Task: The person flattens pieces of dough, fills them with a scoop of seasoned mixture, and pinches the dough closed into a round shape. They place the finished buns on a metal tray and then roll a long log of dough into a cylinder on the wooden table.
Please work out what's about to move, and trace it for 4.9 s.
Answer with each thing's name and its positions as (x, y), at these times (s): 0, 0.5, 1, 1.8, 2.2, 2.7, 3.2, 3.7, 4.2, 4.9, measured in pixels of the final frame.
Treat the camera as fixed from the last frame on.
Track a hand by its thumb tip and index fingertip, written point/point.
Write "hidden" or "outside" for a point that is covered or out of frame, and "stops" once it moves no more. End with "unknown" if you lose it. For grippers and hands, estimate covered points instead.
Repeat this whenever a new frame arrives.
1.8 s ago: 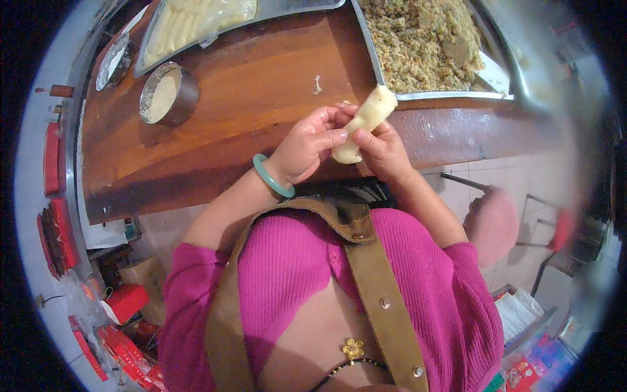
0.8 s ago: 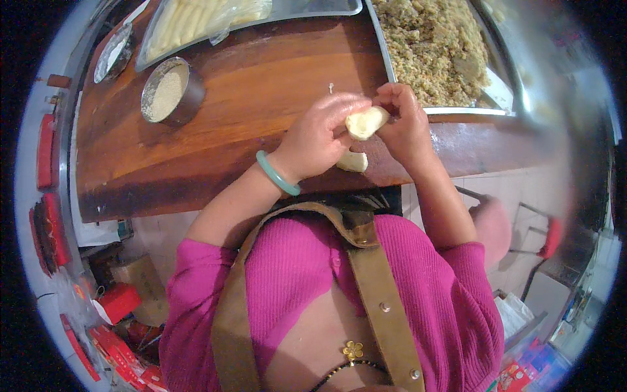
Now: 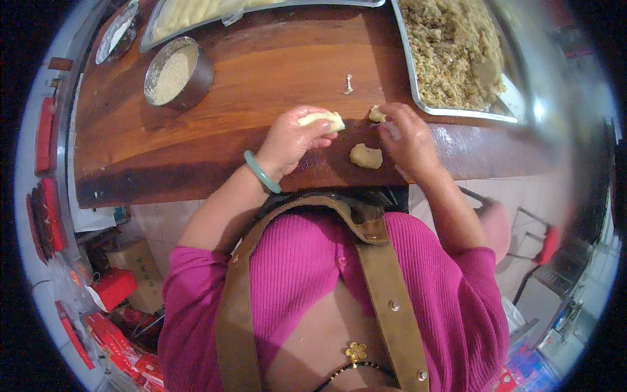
pale dough piece (bun): (323, 122) (310, 121) (305, 120) (314, 135) (312, 131) (309, 126) (415, 128) (426, 138) (433, 91) (438, 41)
small dough scrap: (376, 115) (349, 84) hidden hidden hidden hidden hidden hidden hidden hidden
scoop of seasoned filling: hidden hidden hidden hidden hidden (450, 81) (463, 69) (456, 69) (449, 59) (445, 52)
left hand: (329, 122)/(333, 115) (304, 122)/(296, 103) (288, 121)/(292, 113) (346, 106)/(335, 64) (351, 128)/(351, 79) (305, 115)/(297, 103) (419, 141)/(422, 135) (435, 125)/(441, 122) (436, 69)/(445, 69) (439, 18)/(439, 21)
right hand: (384, 130)/(381, 112) (353, 92)/(355, 84) (312, 122)/(309, 113) (418, 97)/(427, 76) (431, 80)/(432, 81) (448, 67)/(451, 68) (463, 61)/(470, 55) (460, 53)/(452, 53) (449, 44)/(444, 51) (438, 62)/(446, 43)

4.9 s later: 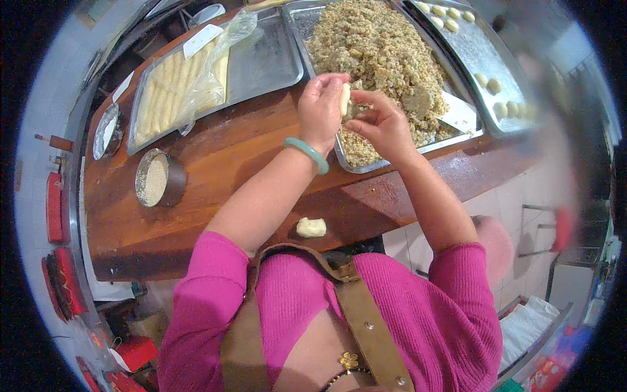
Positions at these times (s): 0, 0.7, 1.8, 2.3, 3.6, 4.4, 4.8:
pale dough piece (bun): (346, 101) hidden (350, 129) (352, 117) (363, 133) (327, 162) (319, 170)
scoop of seasoned filling: (353, 111) hidden hidden (352, 115) (363, 130) hidden hidden
left hand: (337, 79)/(343, 80) (346, 91)/(345, 94) (354, 106)/(362, 108) (363, 95)/(368, 98) (331, 118)/(362, 128) (315, 163)/(337, 145) (310, 184)/(323, 152)
right hand: (348, 124)/(351, 101) (348, 123)/(350, 111) (340, 141)/(344, 104) (408, 91)/(395, 72) (350, 141)/(357, 109) (332, 168)/(317, 133) (329, 179)/(305, 144)

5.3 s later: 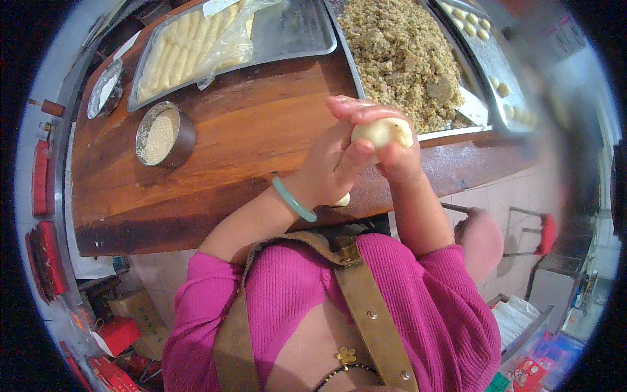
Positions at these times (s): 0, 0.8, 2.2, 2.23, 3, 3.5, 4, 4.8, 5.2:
pale dough piece (bun): (381, 135) (383, 146) (364, 112) (362, 113) (329, 114) (326, 115) (327, 122) (323, 120) (318, 131)
small dough scrap: hidden hidden hidden hidden (366, 109) (362, 119) (360, 125) (354, 122) (363, 131)
left hand: (376, 157)/(377, 118) (385, 171)/(382, 131) (374, 121)/(360, 95) (372, 121)/(360, 97) (307, 97)/(336, 96) (294, 96)/(329, 94) (308, 97)/(334, 102) (292, 97)/(321, 102) (305, 107)/(325, 131)
right hand: (396, 146)/(357, 119) (422, 132)/(359, 111) (384, 117)/(380, 101) (384, 117)/(379, 101) (355, 121)/(358, 106) (347, 125)/(353, 112) (343, 127)/(350, 113) (341, 127)/(346, 116) (351, 144)/(350, 134)

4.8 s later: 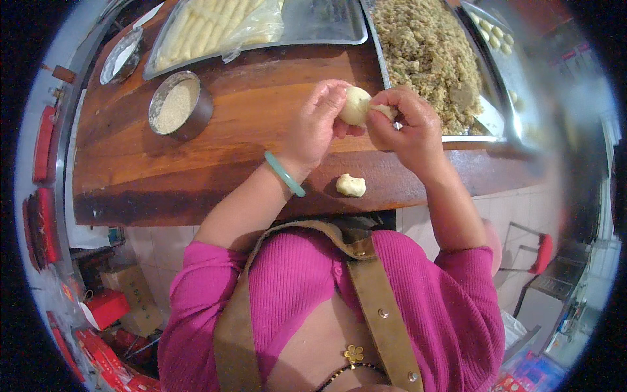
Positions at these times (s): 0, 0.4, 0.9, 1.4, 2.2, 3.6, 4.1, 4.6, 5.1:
pale dough piece (bun): (355, 106) (344, 118) (380, 126) (432, 120) (539, 99) hidden hidden hidden hidden
pale dough piece (bun): (351, 185) (351, 185) (351, 185) (351, 185) (351, 185) (351, 169) (340, 168) (336, 174) (302, 156)
small dough scrap: (385, 113) (391, 123) (383, 144) (377, 160) (377, 160) (377, 160) (377, 160) (377, 160) (346, 156)
left hand: (327, 79)/(353, 88) (333, 92)/(350, 118) (364, 92)/(379, 102) (414, 117)/(414, 114) (340, 100)/(342, 97) (343, 183)/(351, 158) (343, 187)/(349, 156) (341, 179)/(343, 158) (303, 162)/(298, 148)
right hand: (372, 115)/(378, 105) (377, 134)/(378, 124) (399, 136)/(382, 111) (436, 137)/(443, 111) (538, 101)/(542, 96) (361, 169)/(357, 160) (351, 172)/(347, 160) (346, 175)/(343, 169) (355, 157)/(355, 152)

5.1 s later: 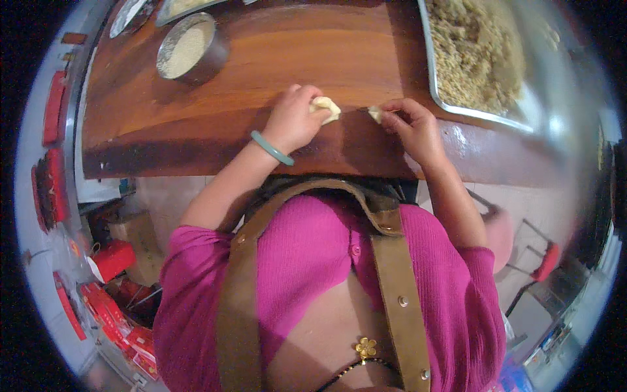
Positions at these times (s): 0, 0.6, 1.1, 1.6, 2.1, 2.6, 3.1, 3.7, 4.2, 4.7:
pale dough piece (bun): (326, 109) (317, 109) (319, 109) (322, 109) (324, 109) (318, 50) (445, 139) (460, 103) (448, 53) (471, 54)
left hand: (326, 114)/(322, 98) (310, 110)/(305, 80) (349, 128)/(351, 82) unknown
right hand: (385, 117)/(386, 111) (344, 111)/(338, 102) (425, 109)/(427, 102) (425, 104)/(439, 76) (437, 83)/(442, 85) (466, 63)/(466, 68) (475, 61)/(478, 56) (493, 54)/(483, 55) (480, 60)/(478, 54) (462, 64)/(469, 53)

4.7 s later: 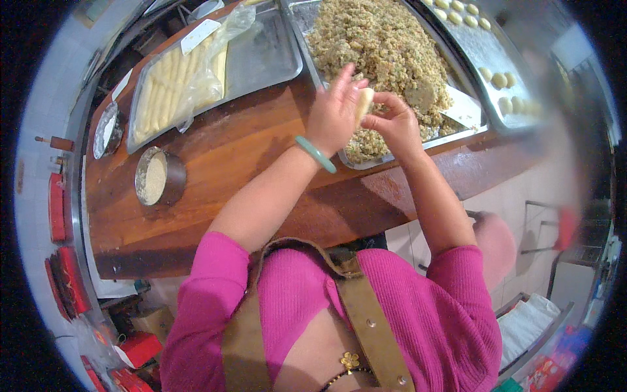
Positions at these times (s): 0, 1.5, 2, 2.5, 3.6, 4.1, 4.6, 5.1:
pale dough piece (bun): (363, 104) (340, 114) (364, 128) (371, 106) (367, 152) (365, 149) (359, 155) (346, 165)
scoop of seasoned filling: hidden (340, 112) (356, 108) (371, 105) hidden hidden hidden hidden
left hand: (358, 87)/(352, 72) (325, 88)/(341, 92) (365, 106)/(369, 107) (365, 79)/(373, 83) (350, 118)/(383, 128) (348, 148)/(366, 129) (352, 166)/(356, 131) (351, 184)/(342, 130)
right hand: (360, 117)/(366, 101) (377, 108)/(380, 92) (357, 133)/(365, 93) (420, 93)/(393, 87) (361, 138)/(366, 110) (375, 141)/(368, 120) (360, 153)/(357, 118) (367, 145)/(356, 111)

